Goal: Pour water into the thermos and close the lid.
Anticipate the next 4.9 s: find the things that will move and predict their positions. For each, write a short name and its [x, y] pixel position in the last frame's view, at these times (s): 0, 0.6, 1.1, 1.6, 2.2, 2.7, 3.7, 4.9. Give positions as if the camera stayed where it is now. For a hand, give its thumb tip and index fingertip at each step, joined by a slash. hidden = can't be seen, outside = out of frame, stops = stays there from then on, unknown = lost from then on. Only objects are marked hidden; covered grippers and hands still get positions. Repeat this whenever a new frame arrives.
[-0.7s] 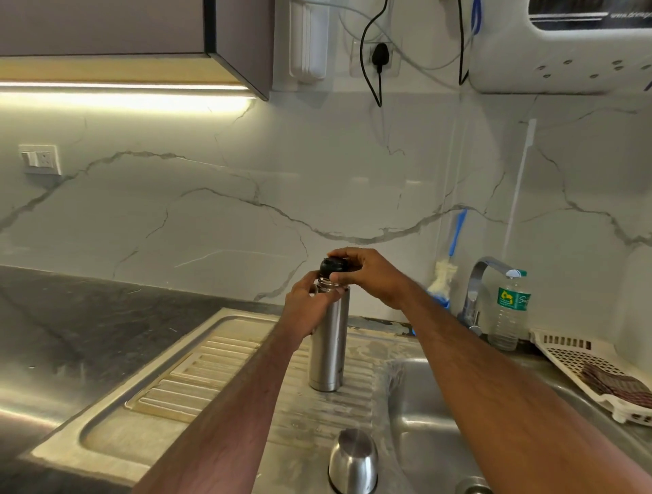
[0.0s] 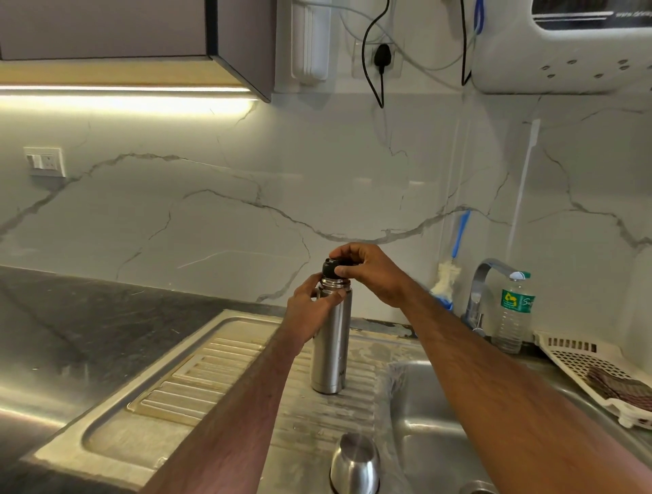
steel thermos cup lid: [354, 464] [354, 464] [354, 464] [354, 464] [354, 464] [354, 464] [352, 456] [348, 257]
left hand: [345, 285]/[334, 272] [343, 288]/[333, 274] [345, 286]/[331, 275] [344, 286]/[334, 275] [344, 292]/[342, 282] [343, 292]/[335, 289] [324, 385]/[317, 385] [356, 289]/[342, 283]
right hand: [337, 272]/[331, 258] [314, 267]/[340, 261] [317, 260]/[331, 260] [334, 269]/[331, 260] [338, 278]/[335, 260] [323, 275]/[336, 258] [360, 492]/[347, 434] [346, 263]/[349, 239]

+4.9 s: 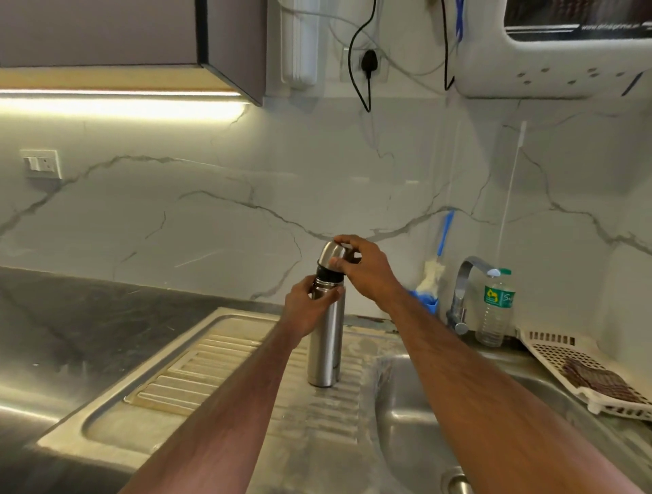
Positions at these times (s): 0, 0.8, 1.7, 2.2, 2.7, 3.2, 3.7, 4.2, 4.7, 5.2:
stainless steel thermos flask: [325, 335] [324, 337] [324, 337] [325, 337] [325, 336] [326, 336] [327, 338] [327, 340] [327, 336] [361, 317]
steel thermos cup lid: [335, 256] [329, 275] [328, 274] [329, 274] [330, 274] [331, 275] [327, 276] [326, 276] [328, 274] [362, 263]
left hand: [341, 286]/[329, 281] [340, 293]/[320, 266] [342, 299]/[322, 282] [342, 299]/[324, 281] [342, 296]/[325, 281] [341, 297]/[326, 285] [342, 298]/[327, 287] [331, 303]/[323, 288] [322, 343]/[313, 322] [322, 328]/[325, 325]
right hand: [332, 262]/[335, 239] [324, 283]/[327, 258] [328, 269]/[334, 248] [321, 271]/[331, 258] [318, 271]/[329, 258] [324, 276]/[321, 257] [325, 269]/[321, 256] [318, 269]/[321, 259] [320, 353]/[335, 316] [344, 322]/[367, 297]

